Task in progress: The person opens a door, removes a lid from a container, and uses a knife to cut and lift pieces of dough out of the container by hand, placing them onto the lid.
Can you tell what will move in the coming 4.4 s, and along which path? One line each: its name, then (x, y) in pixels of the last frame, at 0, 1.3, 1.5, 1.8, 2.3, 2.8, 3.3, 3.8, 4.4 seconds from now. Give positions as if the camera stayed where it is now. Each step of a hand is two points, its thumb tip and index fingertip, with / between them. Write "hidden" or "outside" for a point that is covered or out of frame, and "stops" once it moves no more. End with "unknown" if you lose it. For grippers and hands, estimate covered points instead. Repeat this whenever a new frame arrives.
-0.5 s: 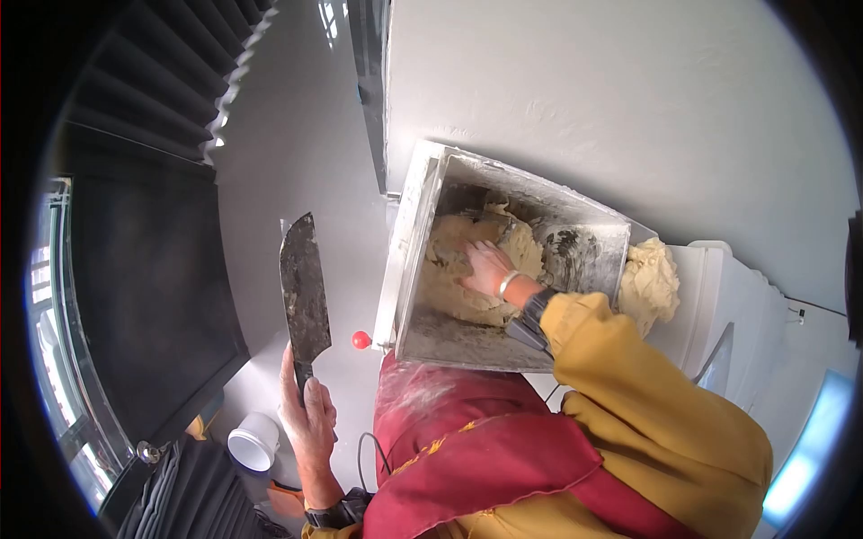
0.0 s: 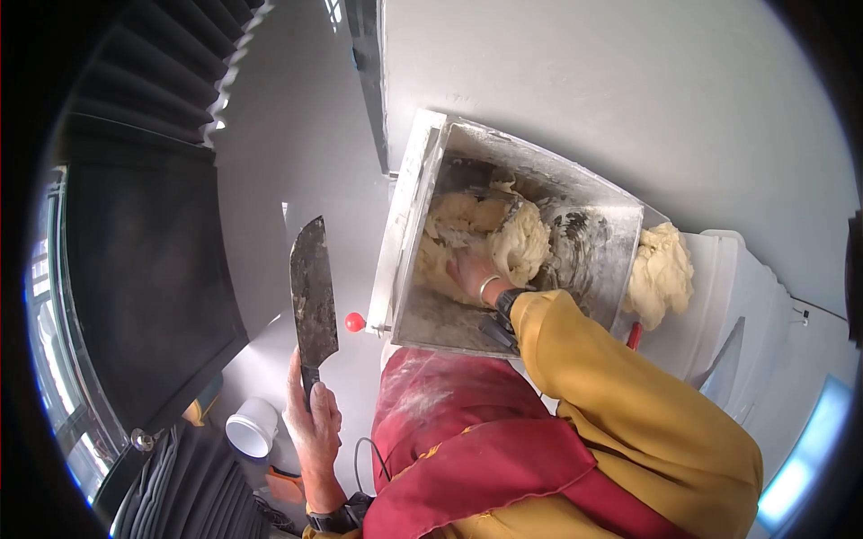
large dark cleaver knife: (313, 300) (483, 272) (527, 257) (594, 244) (640, 293) (655, 300) (675, 262) (692, 238) (666, 235)
torn piece of dough: (456, 276) (539, 307) (602, 326) (807, 345) (681, 276) hidden hidden hidden hidden
large lump of dough: (659, 274) (659, 274) (659, 274) (659, 274) (659, 274) (679, 280) (650, 251) (631, 248) (666, 250)
left hand: (319, 390)/(300, 350) (464, 369)/(442, 320) (496, 349)/(486, 298) (561, 319)/(554, 272) (607, 346)/(612, 309) (619, 338)/(632, 302) (652, 298)/(656, 266) (670, 263)/(682, 234) (651, 259)/(665, 228)
right hand: (449, 265)/(457, 259) (553, 327)/(541, 300) (615, 347)/(607, 314) (804, 361)/(817, 325) (669, 294)/(688, 273) (674, 307)/(708, 282) (678, 246)/(691, 235) (671, 288)/(663, 290) (704, 297)/(703, 285)

